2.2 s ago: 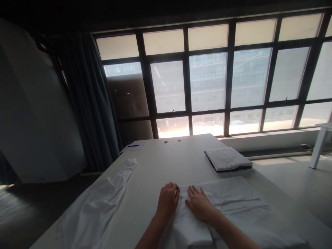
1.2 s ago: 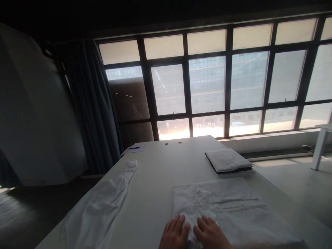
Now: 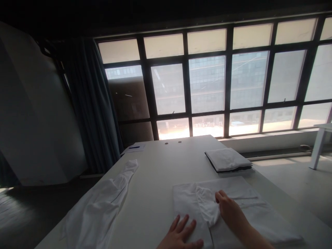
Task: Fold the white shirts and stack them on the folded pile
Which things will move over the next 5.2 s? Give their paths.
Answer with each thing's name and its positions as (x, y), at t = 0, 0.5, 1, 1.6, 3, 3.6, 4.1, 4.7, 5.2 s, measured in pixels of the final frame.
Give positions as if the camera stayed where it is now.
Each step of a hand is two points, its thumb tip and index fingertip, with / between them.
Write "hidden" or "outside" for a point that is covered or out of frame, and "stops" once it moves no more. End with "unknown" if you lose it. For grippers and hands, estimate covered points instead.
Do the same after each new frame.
white folded shirt: (227, 212) (228, 211) (227, 212) (228, 211) (220, 214) (205, 219) (204, 217) (201, 216) (201, 214)
left hand: (191, 247)/(202, 242) (183, 233)/(192, 225) (183, 248)/(190, 223) outside/(190, 220) outside/(178, 209) (179, 238)/(179, 211) (185, 233)/(183, 210) (180, 234)/(181, 210) (190, 236)/(189, 200)
right hand: (224, 201)/(217, 202) (198, 239)/(199, 234) (205, 239)/(206, 240) (197, 236)/(190, 219) (209, 224)/(206, 201) (199, 234)/(195, 214) unknown

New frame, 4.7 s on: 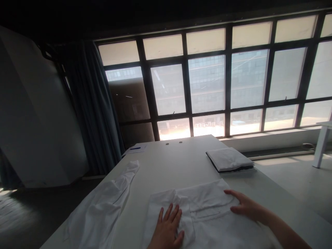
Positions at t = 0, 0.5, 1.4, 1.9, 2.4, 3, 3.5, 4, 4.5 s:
white folded shirt: (203, 217) (203, 215) (197, 212) (188, 213) (184, 217) (186, 219) (187, 218) (187, 221) (186, 222)
left hand: (182, 236)/(183, 211) (192, 237)/(190, 201) (220, 241)/(208, 192) (166, 190)/(168, 187) (167, 190)/(167, 192) (167, 193)/(165, 196) (166, 194)/(165, 195) (166, 192)/(164, 197) (166, 193)/(164, 198)
right hand: (232, 207)/(224, 191) (235, 201)/(223, 185) unknown

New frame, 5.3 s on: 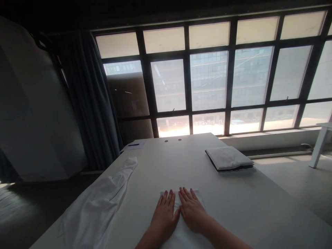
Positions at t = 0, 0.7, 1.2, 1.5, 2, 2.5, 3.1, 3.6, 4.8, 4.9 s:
white folded shirt: (183, 221) (182, 214) (181, 206) (181, 199) (181, 198) (182, 201) (182, 200) (183, 209) (176, 210) (176, 210)
left hand: (180, 210)/(176, 194) (174, 212)/(165, 192) (178, 218)/(177, 214) (189, 233)/(187, 226) (167, 230)/(176, 225) (160, 241)/(170, 232) (187, 218)/(186, 197) (172, 229)/(169, 205) (193, 242)/(188, 241) (192, 243)/(188, 241)
right hand: (181, 209)/(178, 193) (206, 193)/(202, 183) (196, 236)/(187, 211) (202, 230)/(196, 221) (206, 219)/(200, 219) (219, 236)/(201, 228) (185, 213)/(183, 196) (190, 236)/(188, 219) (186, 208)/(185, 207) (185, 210)/(185, 209)

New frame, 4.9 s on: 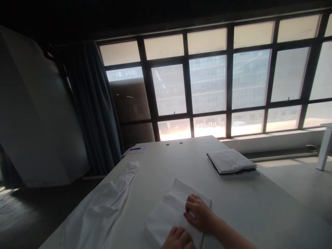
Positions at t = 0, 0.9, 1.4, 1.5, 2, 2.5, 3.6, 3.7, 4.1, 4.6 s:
white folded shirt: (178, 215) (176, 196) (176, 193) (175, 192) (179, 203) (187, 219) (187, 219) (188, 218) (192, 216) (193, 220)
left hand: outside/(191, 248) (157, 228)/(168, 216) (155, 210)/(160, 202) (154, 208)/(157, 201) (144, 190)/(142, 185) (168, 194)/(169, 186) (161, 193)/(163, 191) (159, 194)/(163, 190) (162, 199)/(164, 198) (162, 200)/(163, 200)
right hand: (187, 215)/(187, 214) (194, 221)/(185, 210) (200, 213)/(188, 200) (202, 206)/(190, 198) (201, 176)/(202, 181) (197, 192)/(194, 186) (191, 203)/(190, 200) (175, 233)/(176, 224) (171, 246)/(177, 244) outside

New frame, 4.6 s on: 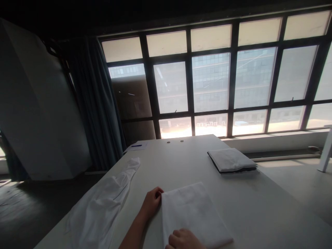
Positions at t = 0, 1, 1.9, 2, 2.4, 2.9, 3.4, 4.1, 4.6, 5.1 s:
white folded shirt: (192, 215) (190, 211) (187, 212) (187, 213) (187, 213) (186, 213) (183, 212) (184, 209) (192, 190) (191, 189)
left hand: (162, 195)/(163, 195) (159, 193)/(161, 192) (158, 191)/(158, 190) (157, 191)/(158, 190) (156, 186)/(158, 188) (159, 187)/(160, 193) (180, 204)/(180, 193) (167, 192)/(167, 186) (191, 222)/(191, 197) (181, 213)/(180, 197)
right hand: outside (164, 240)/(171, 239) (160, 239)/(168, 239) (159, 241)/(167, 242) outside/(169, 245) outside (183, 207)/(180, 195) (174, 223)/(174, 213) (196, 196)/(191, 194) (191, 211)/(186, 204)

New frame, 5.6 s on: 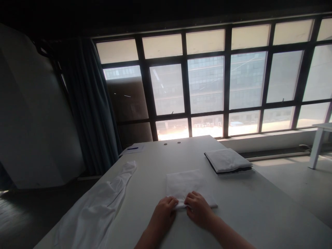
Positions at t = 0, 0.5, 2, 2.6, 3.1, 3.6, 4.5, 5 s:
white folded shirt: (188, 190) (188, 188) (221, 199) (226, 145) (228, 156) stops
crumpled white shirt: (94, 208) (94, 208) (94, 208) (94, 208) (94, 208) (94, 208) (94, 208) (117, 216)
left hand: (170, 213)/(180, 204) (167, 212)/(177, 200) (163, 193)/(164, 193) (167, 193)/(168, 196) (169, 195)/(170, 198) (172, 201)/(174, 203) (128, 196)/(125, 190) (143, 209)/(143, 210)
right hand: (189, 208)/(185, 206) (190, 203)/(185, 202) (215, 170)/(215, 174) (228, 153)/(228, 153) (228, 169)/(228, 163) (213, 182)/(213, 169) (191, 200)/(189, 190) (192, 199)/(190, 189)

